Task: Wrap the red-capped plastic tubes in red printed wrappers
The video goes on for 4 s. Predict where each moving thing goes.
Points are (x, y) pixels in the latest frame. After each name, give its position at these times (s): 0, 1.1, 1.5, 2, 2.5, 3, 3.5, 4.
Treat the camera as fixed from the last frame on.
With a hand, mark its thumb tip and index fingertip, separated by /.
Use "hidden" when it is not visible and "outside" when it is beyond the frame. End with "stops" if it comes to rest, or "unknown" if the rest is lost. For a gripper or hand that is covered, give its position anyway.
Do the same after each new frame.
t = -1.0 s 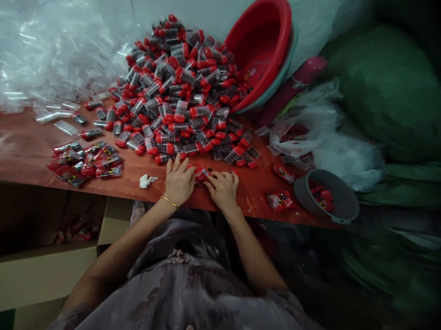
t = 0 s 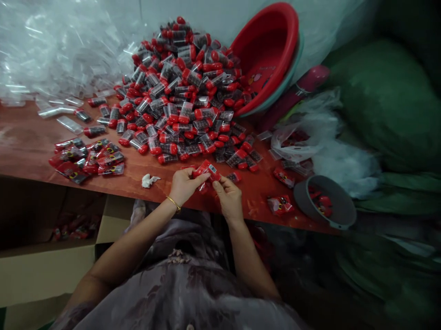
red printed wrapper: (207, 171) (208, 175) (206, 176) (199, 172) (203, 182) (202, 188) (204, 182) (202, 181)
red-capped plastic tube: (234, 178) (234, 178) (234, 178) (231, 176) (229, 200) (219, 204) (216, 197) (211, 193)
left hand: (211, 174)/(203, 179) (209, 181)/(207, 180) (210, 180)/(208, 179) (205, 170)/(202, 173) (206, 174)/(202, 181) (206, 182)/(202, 186) (213, 191)/(209, 186) (210, 191)/(210, 191)
right hand: (214, 180)/(211, 178) (213, 178)/(208, 188) (211, 180)/(211, 195) (223, 175)/(238, 171) (224, 203)/(221, 193) (213, 208)/(208, 204) (211, 199)/(208, 196) (208, 193)/(206, 195)

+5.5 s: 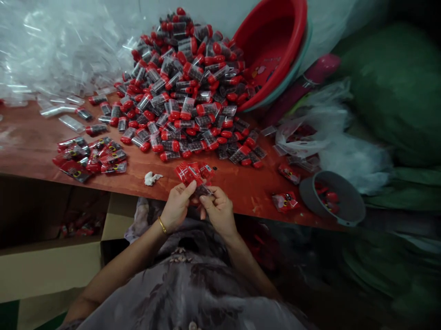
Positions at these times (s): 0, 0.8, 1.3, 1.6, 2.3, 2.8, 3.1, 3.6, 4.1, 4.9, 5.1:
red printed wrapper: (209, 189) (209, 189) (209, 189) (209, 189) (209, 189) (207, 197) (213, 185) (205, 187) (205, 177) (192, 175) (186, 178)
left hand: (199, 183)/(202, 191) (201, 190)/(206, 189) (199, 180)/(205, 181) (202, 186)/(205, 189) (167, 168)/(171, 161) (206, 206)/(212, 203) (208, 202)/(216, 195) (208, 192)/(207, 192) (206, 183)/(206, 183) (197, 180)/(193, 185) (187, 175)/(185, 182)
right hand: (201, 195)/(203, 193) (193, 198)/(199, 202) (193, 198)/(196, 202) (190, 195)/(197, 203) (228, 165)/(231, 161) (232, 181)/(230, 176) (220, 191)/(209, 202) (209, 190)/(211, 203) (206, 182)/(205, 191) (225, 169)/(226, 169) (232, 169)/(239, 163)

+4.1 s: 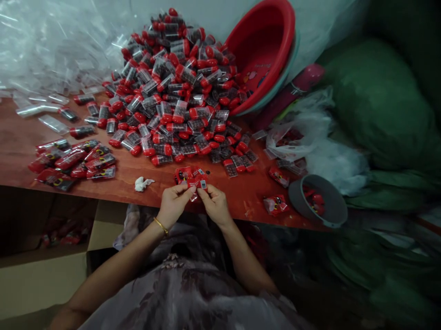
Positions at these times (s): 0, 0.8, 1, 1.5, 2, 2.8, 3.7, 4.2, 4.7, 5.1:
red printed wrapper: (196, 184) (183, 183) (177, 186) (173, 189) (184, 203) (187, 188) (175, 187) (152, 187) hidden hidden
red-capped plastic tube: (229, 167) (229, 167) (227, 167) (220, 188) (197, 220) (192, 204) (183, 203) (162, 194) hidden hidden
left hand: (198, 189)/(198, 189) (188, 187)/(184, 192) (179, 182)/(176, 188) (176, 184)/(177, 190) (183, 194)/(184, 198) (190, 199)/(188, 197) (188, 191)/(190, 194) (161, 186)/(165, 191) (174, 174)/(173, 168) (188, 182)/(187, 174)
right hand: (198, 188)/(198, 197) (217, 173)/(218, 173) (224, 173)/(231, 166) (224, 186)/(218, 188) (203, 209)/(195, 216) (201, 205)/(193, 207) (191, 207)/(188, 204) (179, 197)/(186, 193) (210, 163)/(214, 156) (203, 179)/(202, 175)

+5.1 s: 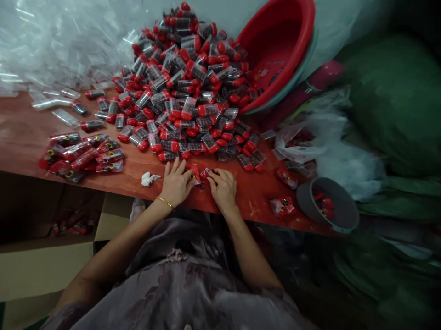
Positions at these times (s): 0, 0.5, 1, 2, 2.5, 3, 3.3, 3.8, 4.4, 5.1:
red printed wrapper: (205, 174) (203, 181) (196, 183) (177, 179) (192, 196) (193, 193) (194, 184) (183, 181) (187, 179) (187, 180)
red-capped plastic tube: (245, 162) (245, 162) (245, 162) (220, 177) (200, 223) (201, 216) (198, 201) (190, 198) (192, 195) (191, 192)
left hand: (194, 179)/(193, 171) (207, 181)/(208, 180) (199, 180)/(201, 182) (181, 173)/(184, 181) (193, 187)/(194, 192) (200, 195)/(199, 194) (200, 196)/(198, 193) (189, 186)/(195, 191) (187, 189)/(194, 202) (203, 189)/(207, 190)
right hand: (209, 177)/(208, 173) (211, 185)/(210, 176) (202, 185)/(201, 197) (220, 177)/(219, 173) (201, 214)/(197, 216) (201, 209)/(201, 214) (200, 200)/(201, 206) (199, 201)/(195, 202) (199, 199)/(197, 203) (197, 198)/(191, 200)

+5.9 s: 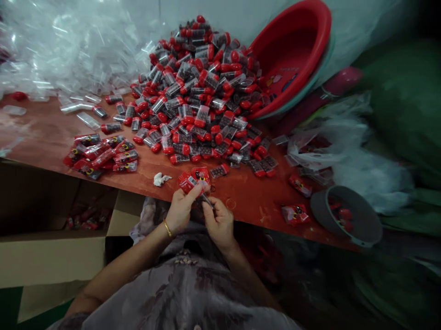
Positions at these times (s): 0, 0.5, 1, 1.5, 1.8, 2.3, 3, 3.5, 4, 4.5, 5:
red printed wrapper: (189, 183) (184, 180) (188, 188) (109, 168) (107, 174) stops
red-capped plastic tube: (201, 195) (195, 195) (194, 197) (113, 169) (107, 174) stops
red printed wrapper: (201, 175) (201, 175) (201, 175) (201, 175) (201, 175) (203, 176) (207, 177) (208, 183) (208, 181) (206, 176) (209, 181)
red-capped plastic tube: (220, 171) (220, 171) (220, 171) (220, 171) (220, 171) (220, 171) (220, 171) (220, 171) (220, 171) (220, 169) (232, 176)
left hand: (202, 184)/(207, 184) (197, 184)/(206, 187) (202, 194)/(210, 194) (116, 163)/(131, 163) (165, 162)/(171, 159) (202, 178)/(201, 173) (206, 177)/(201, 168) (213, 182)/(210, 184) (216, 184)/(210, 183) (205, 174)/(202, 175) (212, 182)/(209, 179)
right hand: (204, 203)/(200, 202) (197, 204)/(195, 204) (198, 205)/(197, 209) (205, 192)/(204, 199) (211, 192)/(209, 197) (210, 193)/(208, 197) (213, 182)/(206, 188) (215, 185)/(208, 192) (214, 186)/(208, 193) (214, 168)/(217, 165) (217, 189)/(211, 186)

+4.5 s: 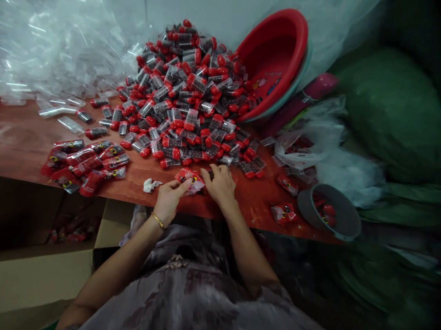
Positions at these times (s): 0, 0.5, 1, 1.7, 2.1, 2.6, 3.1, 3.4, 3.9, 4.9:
red printed wrapper: (194, 183) (198, 188) (191, 190) (200, 196) (199, 202) (201, 201) (197, 198) (195, 197) (200, 201) (198, 200)
red-capped plastic tube: (210, 173) (221, 181) (221, 181) (218, 219) (214, 217) (211, 209) (207, 211) (222, 198) (227, 188) (227, 188)
left hand: (194, 180)/(192, 181) (201, 189)/(199, 185) (194, 188)/(192, 189) (201, 193)/(200, 193) (208, 203)/(203, 198) (211, 210)/(205, 202) (199, 193)/(198, 204) (198, 190)/(197, 201) (203, 195)/(199, 210) (200, 196)/(198, 201)
right hand: (204, 172)/(208, 169) (207, 194)/(201, 191) (206, 193)/(200, 191) (227, 214)/(218, 216) (220, 212)/(211, 214) (219, 210)/(210, 207) (216, 210)/(207, 210) (229, 199)/(223, 198) (212, 204)/(210, 195) (205, 200)/(202, 198)

